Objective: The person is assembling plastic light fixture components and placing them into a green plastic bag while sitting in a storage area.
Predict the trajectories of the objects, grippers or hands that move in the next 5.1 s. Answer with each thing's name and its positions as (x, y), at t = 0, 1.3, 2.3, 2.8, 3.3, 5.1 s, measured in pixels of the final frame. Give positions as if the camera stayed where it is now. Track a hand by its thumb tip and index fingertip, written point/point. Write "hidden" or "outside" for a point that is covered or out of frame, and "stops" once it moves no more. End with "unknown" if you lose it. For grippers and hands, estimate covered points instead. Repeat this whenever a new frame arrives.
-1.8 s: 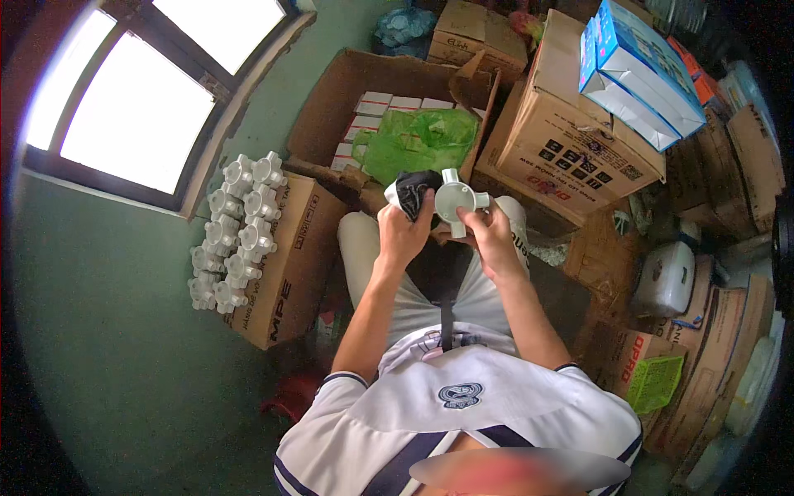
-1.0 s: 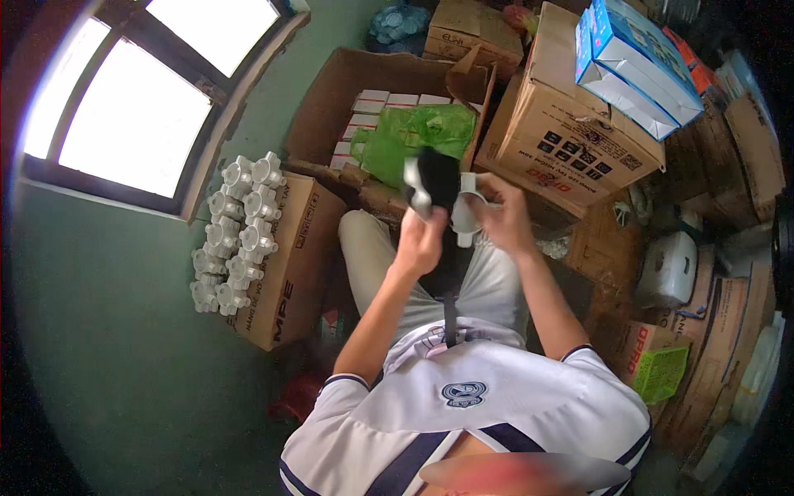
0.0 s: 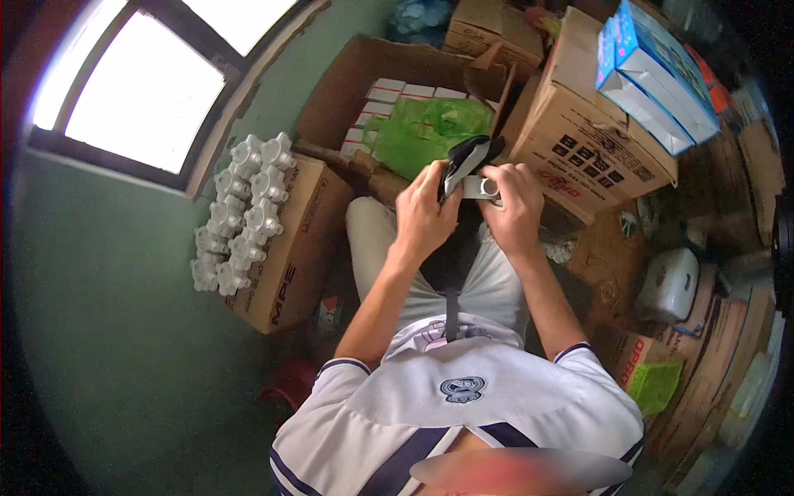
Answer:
black cloth with white band: (466, 160) hidden (382, 239) (398, 236) (381, 220) (373, 254)
white plastic junction box: (479, 188) (350, 314) (217, 280) (226, 273) stops
left hand: (456, 184)/(447, 165) (367, 341)/(307, 298) (242, 290)/(207, 266) (246, 287)/(219, 259) (283, 265)/(255, 236) (374, 257)/(369, 259)
right hand: (479, 193)/(484, 172) (358, 294)/(360, 284) (386, 212)/(375, 214) (409, 213)/(393, 219) (388, 213)/(381, 213) (471, 124)/(452, 107)

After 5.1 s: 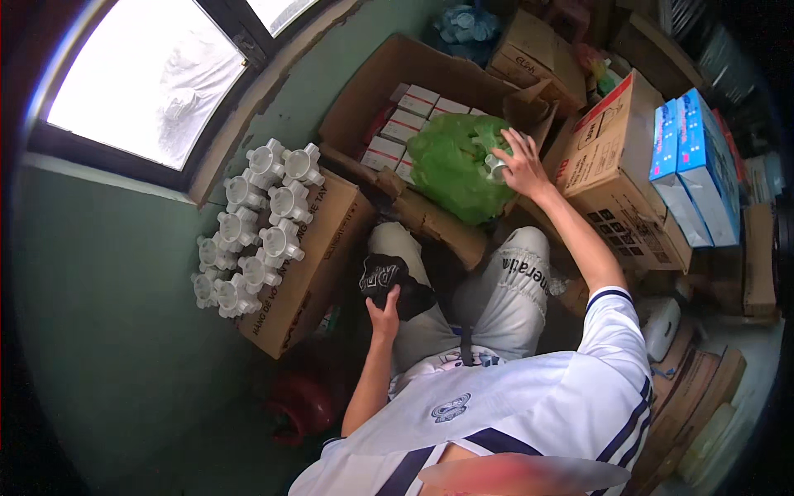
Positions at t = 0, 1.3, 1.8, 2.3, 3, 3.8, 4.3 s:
black cloth with white band: (392, 283) (407, 257) (516, 218) (433, 215) (464, 229) (464, 236) (484, 230)
white plastic junction box: (496, 166) (572, 190) (511, 262) (525, 228) (527, 244) (523, 247) (523, 250)
left hand: (394, 288)/(386, 285) (361, 255)/(392, 234) (495, 238)/(500, 214) (446, 223)/(450, 214) (472, 216)/(481, 227) (449, 216)/(458, 218) (486, 250)/(485, 234)
right hand: (510, 163)/(496, 143) (579, 169)/(566, 154) (521, 241)/(544, 201) (525, 228)/(534, 216) (526, 245)/(550, 214) (531, 249)/(541, 223) (528, 240)/(540, 211)

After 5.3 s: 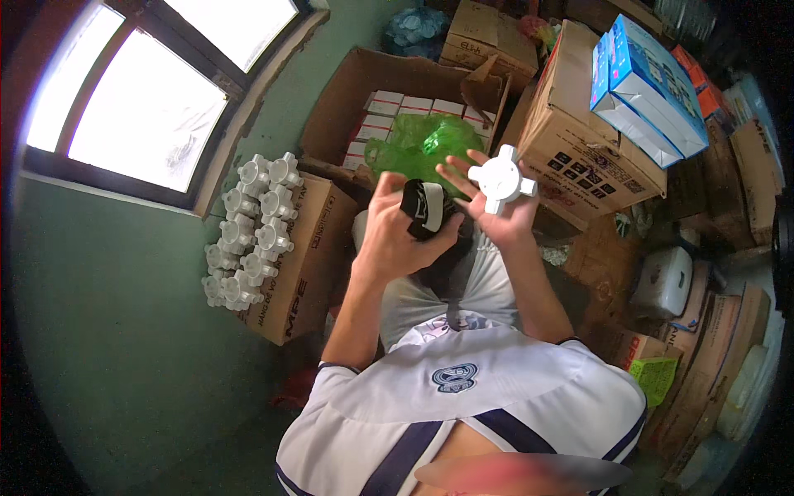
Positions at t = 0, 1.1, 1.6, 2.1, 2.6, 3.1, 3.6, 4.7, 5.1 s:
black cloth with white band: (426, 208) (459, 177) (444, 137) (439, 185) (483, 187) (397, 235) (314, 301) (302, 260) (302, 271)
white plastic junction box: (501, 180) (492, 194) (480, 210) (495, 188) (512, 186) (434, 210) (369, 245) (257, 256) (255, 258)
left hand: (457, 221)/(445, 204) (449, 206)/(456, 187) (428, 152)/(423, 140) (436, 199)/(427, 184) (492, 209)/(475, 190) (418, 234)/(393, 213) (324, 292)/(316, 295) (269, 256)/(281, 260) (268, 264)/(278, 270)
right hand: (525, 161)/(473, 151) (504, 173)/(477, 163) (487, 184)/(445, 171) (519, 164)/(469, 141) (521, 169)/(468, 155) (427, 205)/(424, 208) (367, 246)/(375, 252) (379, 260)/(375, 260) (386, 269)/(381, 269)

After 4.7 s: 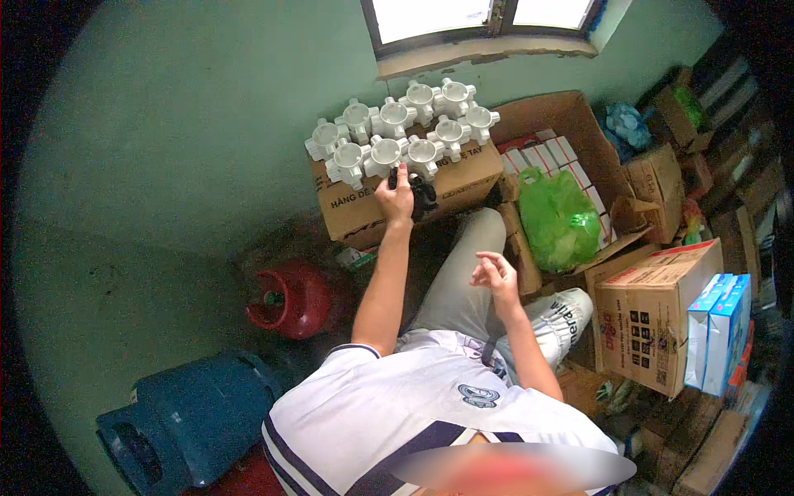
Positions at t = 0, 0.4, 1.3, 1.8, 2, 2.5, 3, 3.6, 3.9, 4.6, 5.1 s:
black cloth with white band: (418, 195) (408, 202) (564, 337) (561, 323) (571, 327) (571, 249) (593, 266) (598, 270) (609, 274) (544, 298) (590, 290)
white plastic junction box: hidden hidden hidden hidden (542, 234) (541, 246) (572, 264) (582, 242) (587, 259) (586, 308) (588, 267)
left hand: (399, 164)/(399, 176) (391, 168)/(388, 180) (545, 214)/(546, 213) (522, 238)/(519, 233) (550, 238)/(541, 234) (539, 237)/(554, 233) (571, 272)/(586, 240) (573, 216)/(589, 205) (585, 233)/(594, 238) (608, 279)/(596, 285) (596, 204)/(592, 230)
right hand: (484, 259)/(477, 255) (482, 270)/(475, 265) (582, 327)/(565, 322) (578, 314)/(562, 312) (589, 335)/(575, 318) (556, 263)/(567, 241) (588, 268)/(602, 250) (603, 276)/(615, 261) (608, 269)/(620, 258) (539, 276)/(556, 254) (573, 277)/(615, 251)

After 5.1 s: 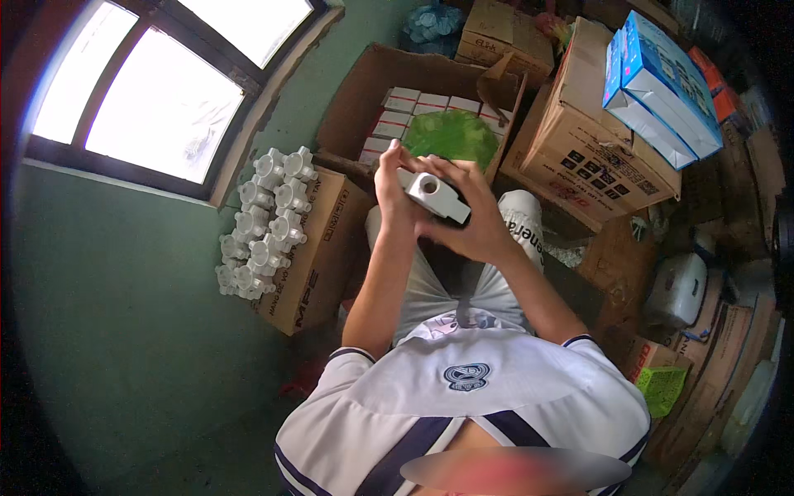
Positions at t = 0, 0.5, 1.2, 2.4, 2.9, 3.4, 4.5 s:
black cloth with white band: (449, 213) (437, 203) (438, 174) (445, 207) (430, 210) (443, 197) (451, 208)
white plastic junction box: (433, 196) (480, 164) (457, 205) (476, 223) (499, 185) (485, 193) (501, 188)
left hand: (390, 143)/(408, 164) (429, 216)/(421, 193) (456, 168)/(446, 156) (421, 214)/(431, 184) (428, 224)/(431, 189) (442, 209)/(436, 170) (441, 211)/(441, 175)
right hand: (424, 219)/(436, 161) (482, 171)/(473, 175) (460, 216)/(457, 183) (479, 197)/(462, 194) (512, 167)/(499, 162) (508, 172)/(482, 165) (532, 175)/(496, 166)

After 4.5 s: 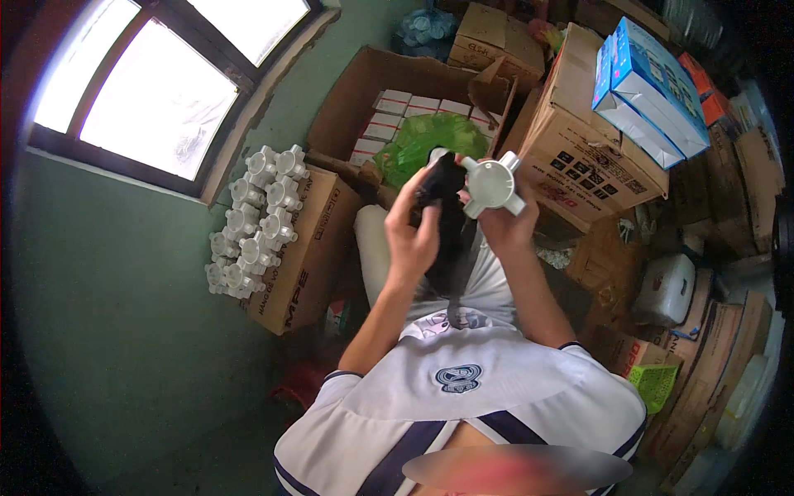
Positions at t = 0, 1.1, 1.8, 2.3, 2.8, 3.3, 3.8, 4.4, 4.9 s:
black cloth with white band: (443, 205) (378, 286) (371, 284) (383, 277) (385, 276) (386, 273) (399, 240) (349, 246) (369, 259)
white plastic junction box: (491, 185) (385, 253) (361, 247) (273, 220) (272, 218) (266, 219) stops
left hand: (433, 208)/(433, 173) (360, 250)/(339, 234) (361, 264)/(340, 239) (288, 221)/(263, 214) (282, 220)/(262, 212) (278, 231)/(262, 210) (382, 257)/(378, 241) (335, 253)/(325, 234) (366, 273)/(358, 258)
right hand: (522, 173)/(487, 163) (407, 217)/(372, 235) (385, 224)/(366, 237) (393, 231)/(382, 240) (393, 232)/(384, 238) (400, 231)/(393, 233) (403, 199)/(399, 192) (473, 163)/(475, 156) (463, 177)/(466, 169)

